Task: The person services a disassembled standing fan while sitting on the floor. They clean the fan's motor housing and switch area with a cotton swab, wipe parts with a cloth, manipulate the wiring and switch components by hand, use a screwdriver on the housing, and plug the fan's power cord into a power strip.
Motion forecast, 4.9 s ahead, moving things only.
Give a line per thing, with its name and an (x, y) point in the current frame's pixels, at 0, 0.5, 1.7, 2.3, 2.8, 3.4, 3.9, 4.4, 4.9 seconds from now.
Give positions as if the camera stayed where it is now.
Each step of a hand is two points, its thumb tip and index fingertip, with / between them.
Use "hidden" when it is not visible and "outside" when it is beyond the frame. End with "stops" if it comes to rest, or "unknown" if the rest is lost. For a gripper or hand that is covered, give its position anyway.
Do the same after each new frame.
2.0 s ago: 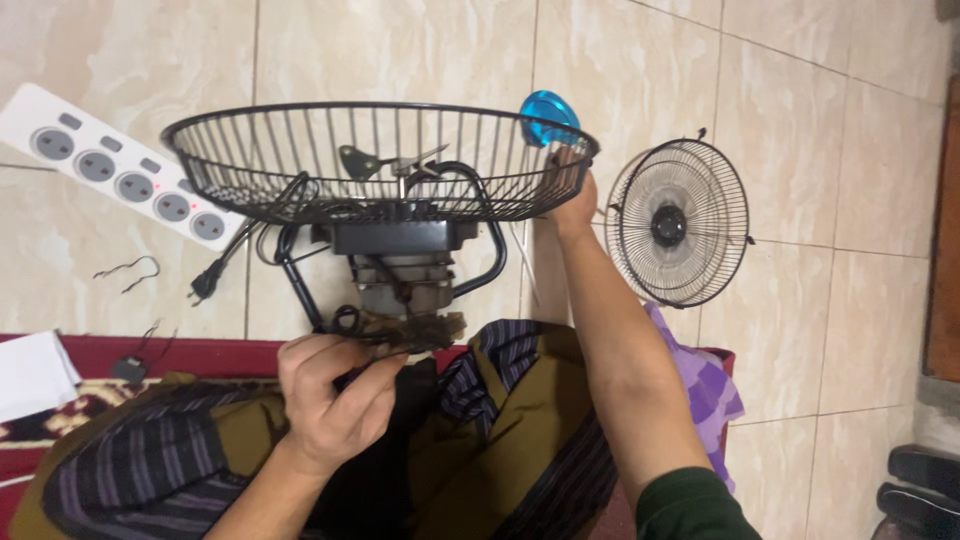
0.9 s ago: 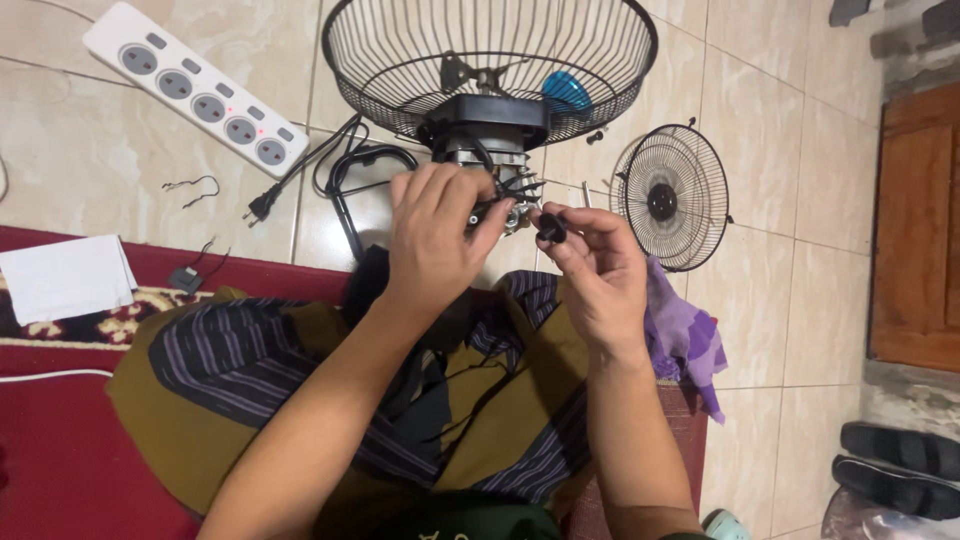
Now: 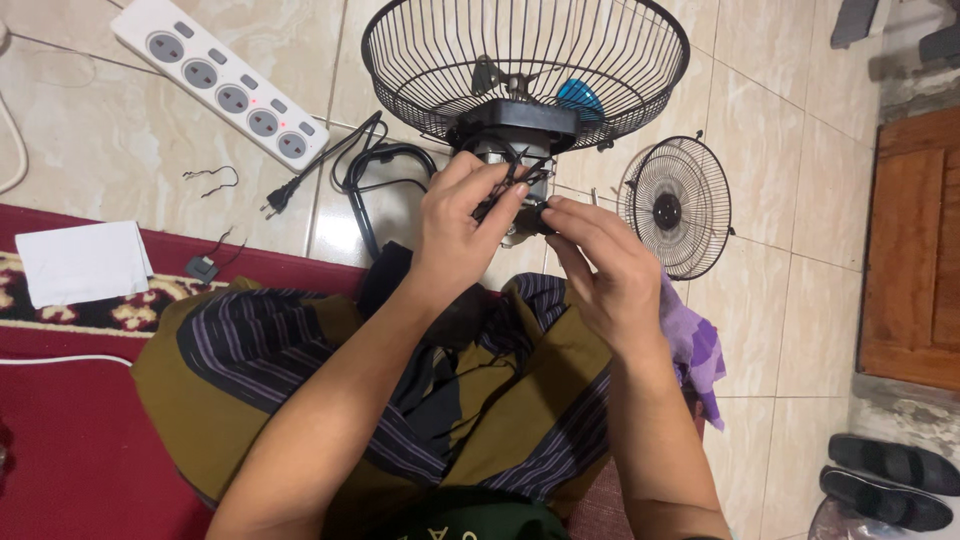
left hand: (521, 190)/(520, 168) (525, 191)/(528, 168) (545, 205)/(542, 184) (542, 193)/(534, 173) (535, 192)/(533, 171) (529, 199)/(527, 178) (529, 197)/(529, 173) (533, 196)/(533, 177) (534, 203)/(530, 184)
right hand: (550, 240)/(550, 213) (549, 238)/(547, 217) (554, 238)/(578, 208) (551, 232)/(576, 210) (548, 230)/(573, 217) (542, 229)/(567, 230) (556, 240)/(568, 210) (566, 229)/(560, 210) (566, 238)/(553, 224)

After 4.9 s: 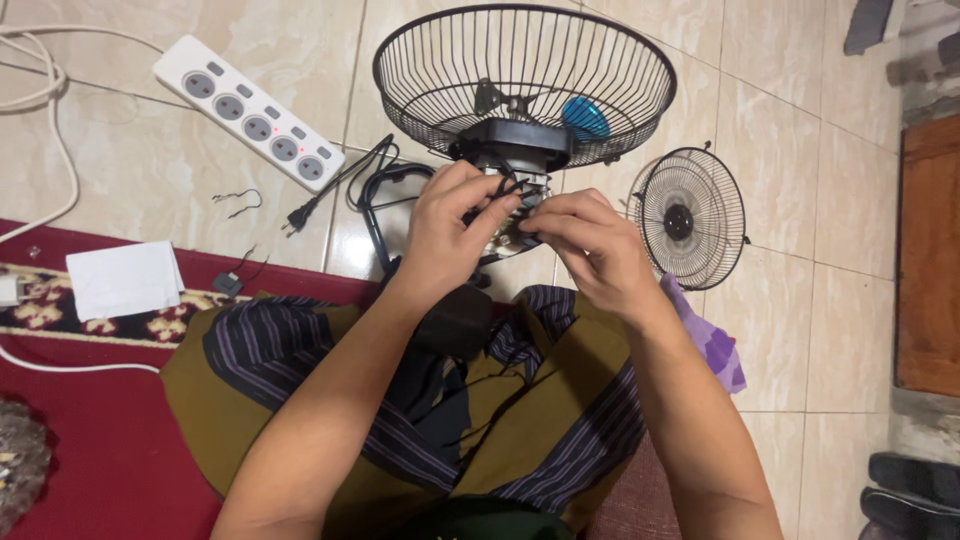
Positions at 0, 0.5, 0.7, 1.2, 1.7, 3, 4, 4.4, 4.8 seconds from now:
black fan body with motor and rear grille: (518, 138) (532, 122) stops
round black switch knob: (531, 231) (549, 215) stops
black power plug with cord: (300, 216) (300, 216) (298, 199) (292, 156) (286, 111) (291, 113) (296, 124) (292, 137) (292, 137)
left hand: (515, 204)/(510, 186) (476, 217)/(470, 182) (322, 149)/(321, 142) (318, 188)/(317, 182) (307, 113)/(293, 103) (310, 104)/(296, 90) (317, 104)/(303, 88) (542, 226)/(524, 185) (537, 233)/(518, 185)
right hand: (546, 236)/(531, 222) (598, 262)/(600, 239) (634, 290)/(636, 275) (631, 296)/(635, 286) (625, 285)/(628, 274) (601, 255)/(605, 246) (594, 238)/(601, 228) (575, 227)/(584, 214) (575, 234)/(580, 223)

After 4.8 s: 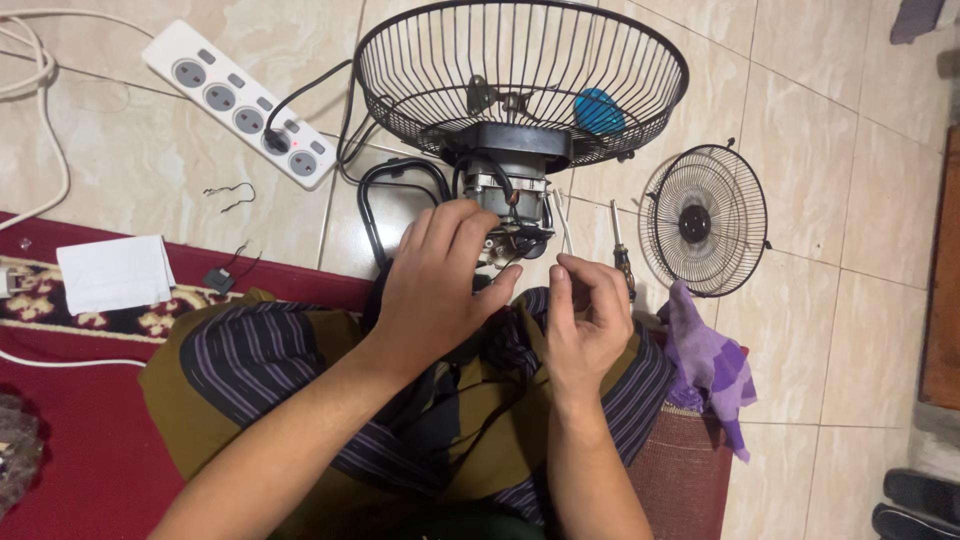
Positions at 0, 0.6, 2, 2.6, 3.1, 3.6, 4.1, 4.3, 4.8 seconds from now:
left hand: (513, 271)/(490, 220) (497, 248)/(487, 225) (478, 231)/(468, 219) stops
right hand: (558, 269)/(565, 258) (550, 275)/(556, 267) (515, 253)/(533, 236) (513, 251)/(532, 238) (517, 248)/(534, 242) (521, 255)/(539, 241) stops

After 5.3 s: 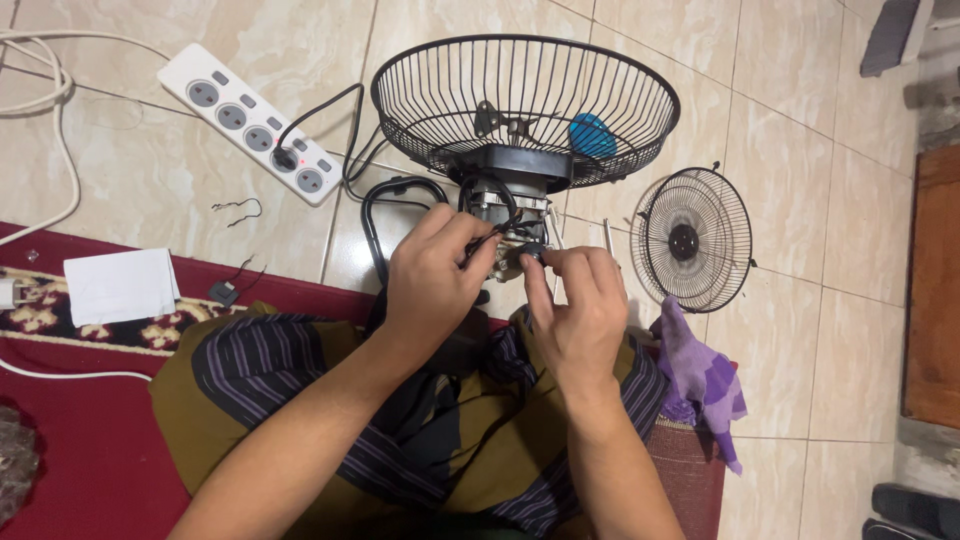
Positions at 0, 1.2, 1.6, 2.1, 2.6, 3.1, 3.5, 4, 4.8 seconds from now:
black fan body with motor and rear grille: (518, 162) (517, 160) (520, 159) (521, 161) (525, 167) (524, 178) (518, 182) stops
left hand: (495, 239)/(487, 229) (496, 238)/(486, 228) (497, 238)/(488, 228) (495, 238)/(489, 227) (496, 241)/(487, 230) (496, 250)/(487, 243) (491, 258)/(482, 251) stops
right hand: (529, 260)/(548, 259) (564, 269)/(572, 266) (563, 269)/(573, 263) (536, 268)/(549, 253) (552, 319)/(554, 314) (448, 332)/(471, 292) (434, 322)/(446, 288) (445, 322)/(446, 324) (496, 340)/(498, 338)

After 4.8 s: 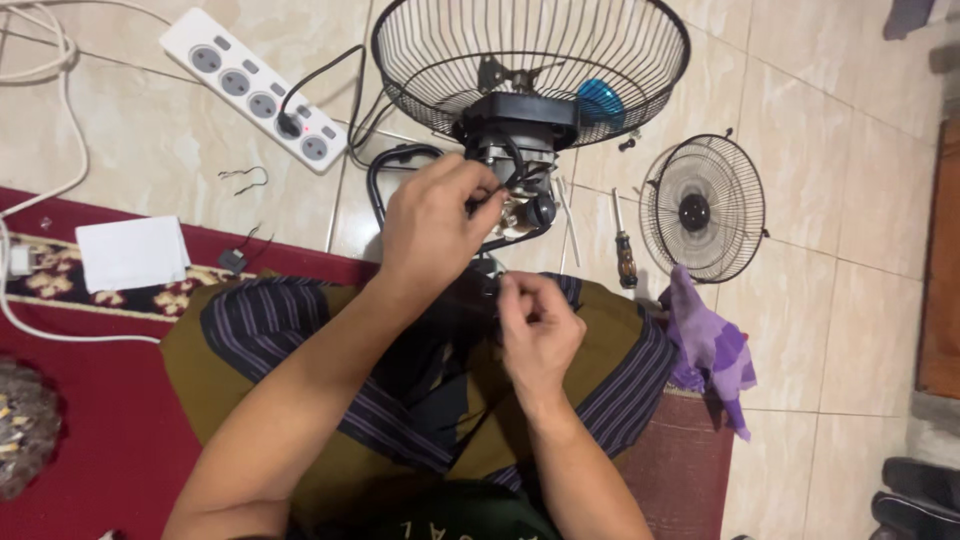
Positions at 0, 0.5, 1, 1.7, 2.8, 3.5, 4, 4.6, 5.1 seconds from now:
black fan body with motor and rear grille: (525, 111) (527, 109) (538, 109) (565, 81) (570, 48) (571, 39) (569, 40) stops
screwdriver with black and yellow handle: (624, 251) (624, 251) (624, 251) (641, 218) outside outside outside outside outside
left hand: (500, 195)/(488, 187) (503, 193)/(494, 186) (512, 190)/(504, 180) (535, 165)/(530, 153) (539, 135)/(534, 115) (538, 129)/(533, 108) (535, 130)/(531, 109) stops
right hand: (503, 280)/(505, 278) (496, 275)/(501, 271) (624, 236)/(626, 231) (635, 235)/(650, 229) outside outside outside outside outside

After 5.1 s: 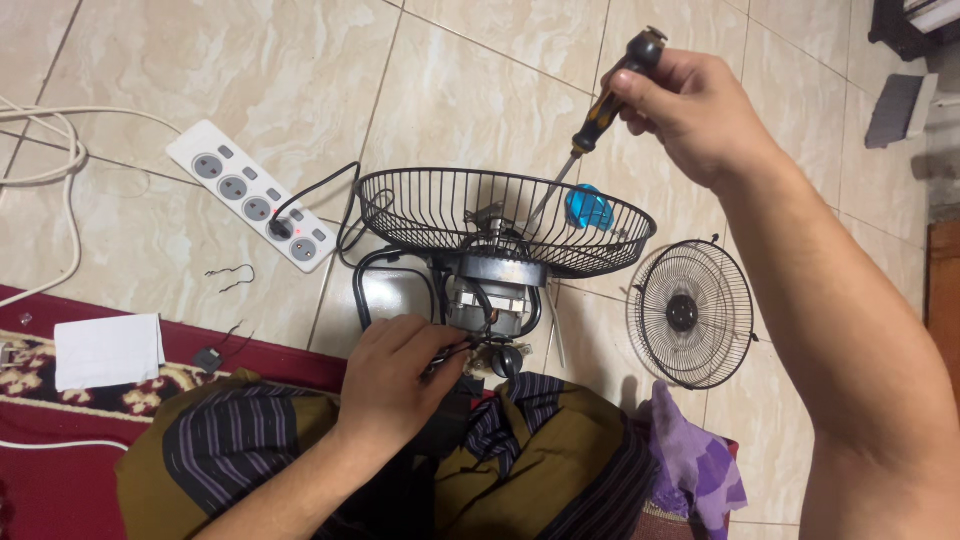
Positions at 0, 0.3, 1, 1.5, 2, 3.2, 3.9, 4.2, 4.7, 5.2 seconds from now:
black fan body with motor and rear grille: (501, 270) (501, 267) (500, 268) (501, 267) (502, 266) (500, 275) (479, 329) (463, 347) (456, 344) (461, 338)
round black switch knob: (507, 360) (507, 360) (507, 360) (507, 360) (507, 360) (507, 360) (507, 360) (488, 378) (490, 370) (494, 370)
screwdriver with black and yellow handle: (594, 126) (586, 125) (615, 95) (600, 101) (558, 104) (749, 115) (569, 497) (522, 501) (503, 486) (514, 474)
left hand: (461, 353)/(456, 337) (461, 352)/(455, 336) (461, 353)/(455, 337) (462, 350)/(456, 334) (461, 350)/(455, 334) (459, 359)/(453, 346) (440, 406)/(431, 401) (423, 423)/(415, 417) (420, 422)/(409, 416) (426, 411)/(416, 406)
right hand: (620, 81)/(611, 87) (607, 85)/(599, 93) (672, 34)/(648, 52) (645, 46)/(627, 63) (596, 45)/(581, 60) (834, 80)/(817, 95) (538, 484)/(546, 469) (488, 492)/(480, 463) (468, 474)/(472, 450) (477, 461)/(475, 438)

